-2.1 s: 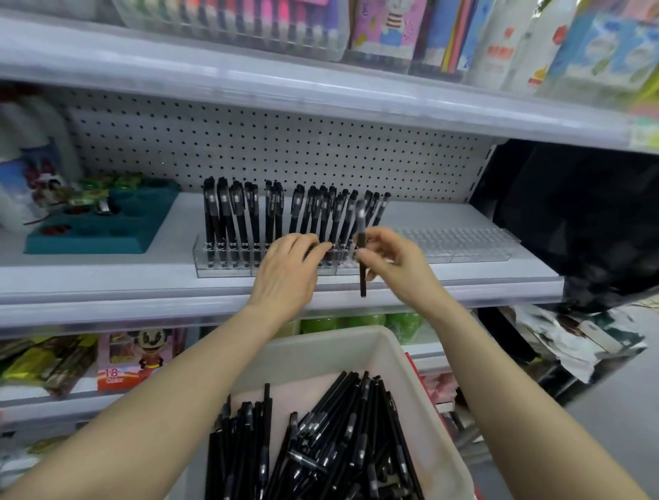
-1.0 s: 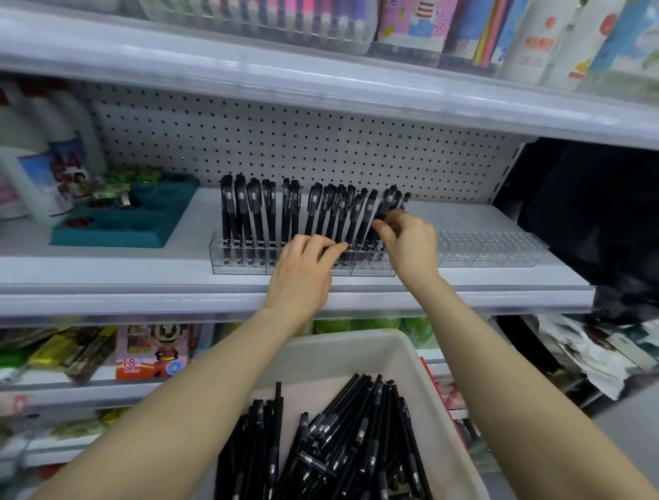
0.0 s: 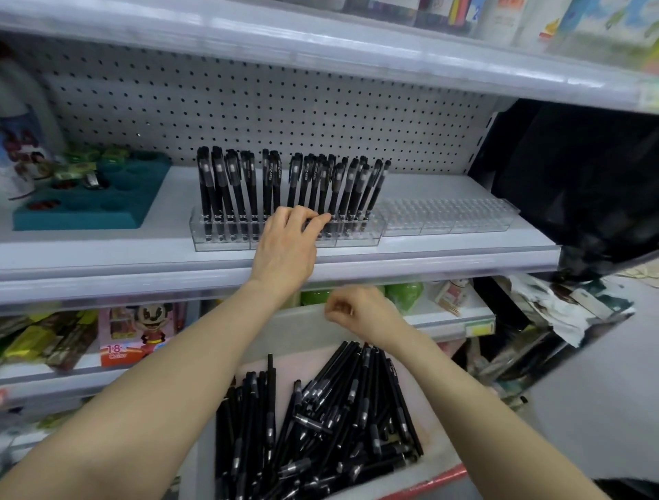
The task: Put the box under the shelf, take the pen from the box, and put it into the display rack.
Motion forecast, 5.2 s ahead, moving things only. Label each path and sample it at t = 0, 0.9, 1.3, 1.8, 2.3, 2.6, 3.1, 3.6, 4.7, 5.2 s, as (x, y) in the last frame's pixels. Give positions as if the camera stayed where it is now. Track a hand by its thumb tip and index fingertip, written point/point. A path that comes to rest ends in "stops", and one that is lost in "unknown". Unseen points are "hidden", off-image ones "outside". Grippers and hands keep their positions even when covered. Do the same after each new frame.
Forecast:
black gel pen: hidden (346, 296) (399, 175) (377, 190) (369, 189) (368, 189) (368, 189) (368, 189) hidden hidden
black gel pen: hidden hidden hidden hidden hidden hidden hidden (337, 374) (383, 183) (377, 189)
left hand: (303, 240)/(318, 212) (310, 234)/(320, 211) (315, 240)/(326, 213) stops
right hand: (330, 313)/(328, 312) (344, 300)/(340, 296) (404, 171)/(400, 179) (375, 187)/(375, 193) (368, 192)/(370, 202) (368, 205)/(371, 198) (334, 368)/(326, 361) (339, 377)/(334, 365) (384, 183)/(384, 193) (377, 198)/(378, 206)

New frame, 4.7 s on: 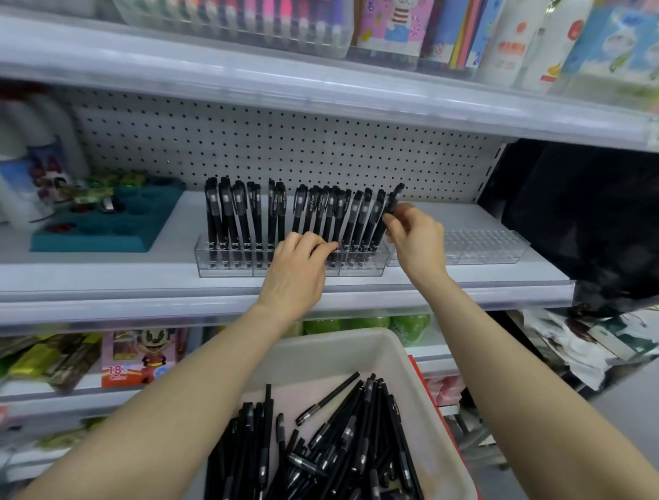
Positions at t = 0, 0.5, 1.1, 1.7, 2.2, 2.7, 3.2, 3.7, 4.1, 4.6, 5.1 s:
black gel pen: (387, 214) (381, 220) (377, 225) hidden hidden hidden hidden hidden hidden hidden hidden
black gel pen: (327, 398) (327, 398) (327, 398) (298, 338) (247, 204) (206, 211) (198, 225) stops
black gel pen: hidden hidden hidden hidden hidden hidden hidden hidden (268, 425) (273, 279) (245, 276)
left hand: (319, 264)/(330, 241) (319, 267)/(330, 242) (290, 273)/(299, 245) (217, 275)/(225, 245) (218, 265)/(201, 233) (215, 266)/(205, 237) (213, 266)/(202, 239) (211, 266)/(201, 239) (206, 264)/(187, 220) (250, 308)/(261, 296) (228, 277)/(235, 263)
right hand: (388, 214)/(388, 224) (381, 229)/(382, 236) (326, 374)/(317, 367) (303, 348)/(301, 343) (247, 197)/(252, 204) (208, 206)/(217, 213) (214, 237)/(218, 240) (266, 359)/(273, 381) (268, 400)/(276, 406) (283, 267)/(285, 277) (255, 280)/(255, 273)

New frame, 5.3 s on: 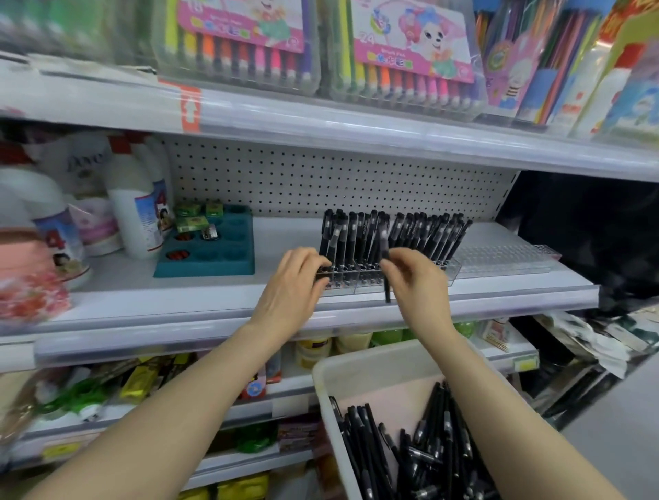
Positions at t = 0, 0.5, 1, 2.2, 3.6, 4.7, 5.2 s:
black gel pen: (385, 263) (340, 252) (342, 250) (342, 250) hidden hidden hidden
black gel pen: hidden hidden hidden hidden hidden (344, 428) (372, 384)
right hand: (384, 261)/(384, 255) (340, 249)/(344, 259) (353, 273)/(354, 278) (353, 427)/(366, 431) (352, 234)/(353, 237) (328, 420)/(349, 427) (365, 362)/(373, 373)

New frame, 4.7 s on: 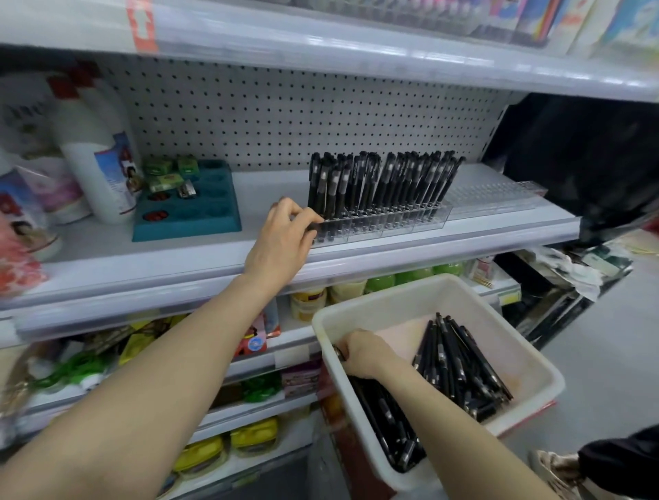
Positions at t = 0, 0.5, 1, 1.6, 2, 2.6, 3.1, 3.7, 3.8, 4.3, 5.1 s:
black gel pen: (347, 369) (371, 327) (388, 169) (353, 190) (351, 193) (352, 193) (352, 193) hidden hidden hidden hidden
black gel pen: hidden hidden (357, 365) (357, 365) (357, 365) (357, 365) (361, 353) (392, 176) (386, 171) (361, 192) (363, 191)
left hand: (311, 231)/(315, 219) (312, 230)/(318, 217) (313, 231)/(324, 213) (314, 232)/(325, 214) stops
right hand: (330, 364)/(351, 368) (362, 308)/(371, 317) (390, 158)/(394, 169) (355, 182)/(359, 185) (349, 199)/(356, 207) (359, 329)/(365, 336) (353, 345)/(361, 347) (398, 162)/(404, 160) (393, 156)/(397, 153) (362, 188)/(364, 185) (356, 351)/(363, 353)

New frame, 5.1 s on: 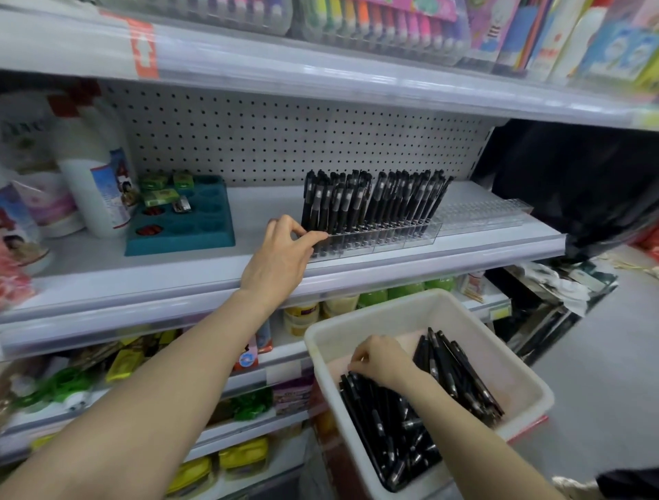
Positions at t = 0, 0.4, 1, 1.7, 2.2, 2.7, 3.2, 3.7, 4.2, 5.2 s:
black gel pen: hidden hidden hidden (387, 197) (363, 207) (360, 210) (360, 210) (360, 210) (360, 210) hidden
black gel pen: hidden hidden hidden hidden hidden hidden hidden hidden (376, 395) (389, 192)
left hand: (310, 248)/(322, 229) (309, 248)/(323, 228) (308, 249)/(322, 228) (310, 251)/(324, 227) (311, 249)/(326, 226) (311, 248)/(325, 228) (309, 249)/(324, 230) (308, 249)/(323, 230) (307, 249)/(323, 228) (332, 253)/(340, 229)
right hand: (348, 366)/(355, 369) (348, 386)/(357, 380) (361, 372)/(365, 376) (396, 173)/(395, 176) (363, 196)/(368, 203) (370, 224)/(374, 219) (368, 365)/(385, 366) (348, 383)/(368, 382) (355, 369)/(365, 370) (396, 162)/(402, 159)

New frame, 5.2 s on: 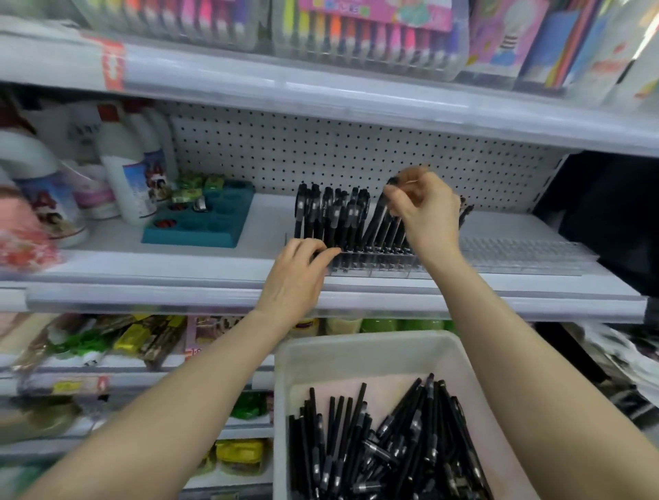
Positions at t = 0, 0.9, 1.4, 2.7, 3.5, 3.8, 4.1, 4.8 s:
black gel pen: (378, 214) (371, 228) hidden hidden hidden hidden hidden hidden
black gel pen: hidden hidden (346, 432) (352, 334) (390, 220) (379, 227) (373, 234) (375, 227)
left hand: (320, 270)/(332, 246) (344, 331)/(355, 314) (334, 386)/(338, 374) (354, 342)/(350, 331) (340, 276)/(340, 247) (338, 274)/(338, 247) (338, 274)/(337, 247) (342, 361)/(350, 345)
right hand: (388, 183)/(397, 180) (367, 347)/(363, 346) (377, 403)/(360, 395) (376, 347)/(372, 340) (398, 205)/(400, 201) (386, 212)/(388, 208) (372, 220)/(374, 222) (368, 377)/(362, 376)

